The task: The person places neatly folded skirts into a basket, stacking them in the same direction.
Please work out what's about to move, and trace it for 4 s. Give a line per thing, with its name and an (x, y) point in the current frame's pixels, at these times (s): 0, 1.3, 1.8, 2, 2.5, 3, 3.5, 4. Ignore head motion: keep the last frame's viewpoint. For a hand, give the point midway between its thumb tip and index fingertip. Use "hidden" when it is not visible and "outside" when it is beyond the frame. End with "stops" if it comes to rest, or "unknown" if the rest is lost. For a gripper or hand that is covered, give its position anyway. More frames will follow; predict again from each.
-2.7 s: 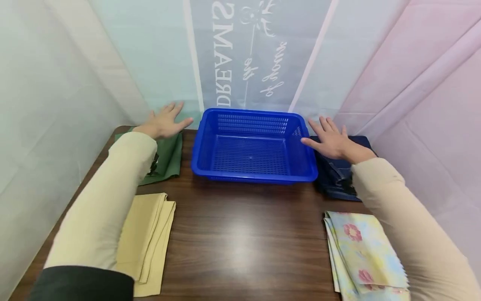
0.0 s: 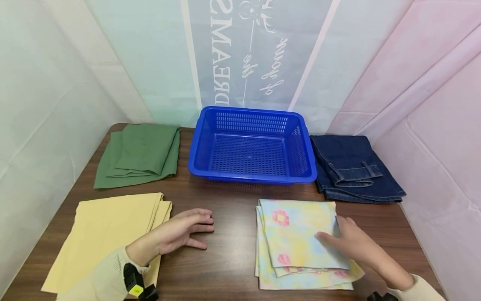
folded pastel floral skirt: (302, 243) (250, 238) (250, 237) (251, 237) (250, 234) (250, 234) (250, 234) (252, 224)
left hand: (212, 217) (216, 215) (218, 214) (222, 217) (224, 216) (220, 217) (219, 220) (217, 207)
right hand: (333, 226) (287, 220) (287, 218) (284, 219) (284, 219) (284, 222) (283, 226) (291, 208)

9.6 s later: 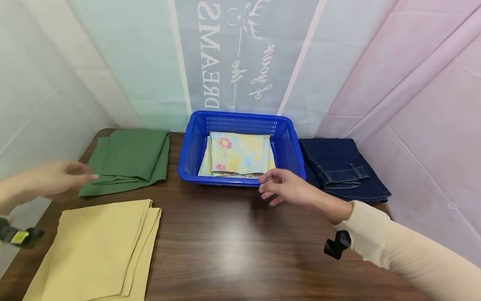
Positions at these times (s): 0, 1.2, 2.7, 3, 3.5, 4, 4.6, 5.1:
folded yellow skirt: (96, 253) (119, 251) (231, 244) (241, 242) (245, 245) (245, 243) (244, 241) (245, 237)
left hand: (90, 174) (85, 230) (191, 220) (208, 219) (217, 222) (217, 223) (216, 222) (213, 217)
right hand: (264, 186) (272, 226) (281, 224) (281, 221) (274, 225) (277, 223) (277, 228) (279, 224)

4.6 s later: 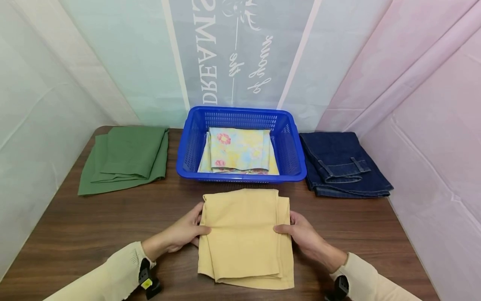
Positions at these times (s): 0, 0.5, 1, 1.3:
folded yellow skirt: (245, 237) (246, 234) (246, 204) (248, 177)
left hand: (216, 220) (213, 214) (208, 182) (209, 153)
right hand: (278, 224) (280, 220) (287, 186) (289, 156)

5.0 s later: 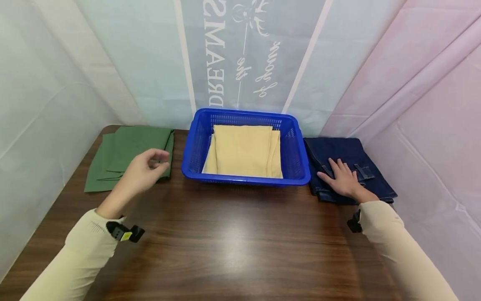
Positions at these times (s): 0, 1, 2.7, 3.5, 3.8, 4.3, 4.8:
folded dark blue denim skirt: (347, 169) (348, 188) hidden (272, 237) (255, 236) (247, 235) (247, 234)
left hand: (170, 159) (177, 198) (197, 208) (212, 215) (211, 214) (217, 214) (221, 216)
right hand: (329, 166) (328, 192) unknown

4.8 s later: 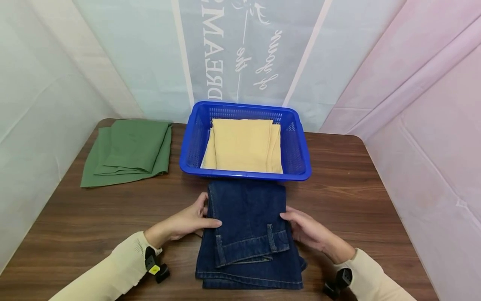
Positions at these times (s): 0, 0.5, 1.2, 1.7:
folded dark blue denim skirt: (248, 234) (248, 236) (246, 238) (249, 221)
left hand: (220, 212) (219, 209) (214, 209) (213, 189)
right hand: (279, 213) (279, 218) (279, 226) (288, 209)

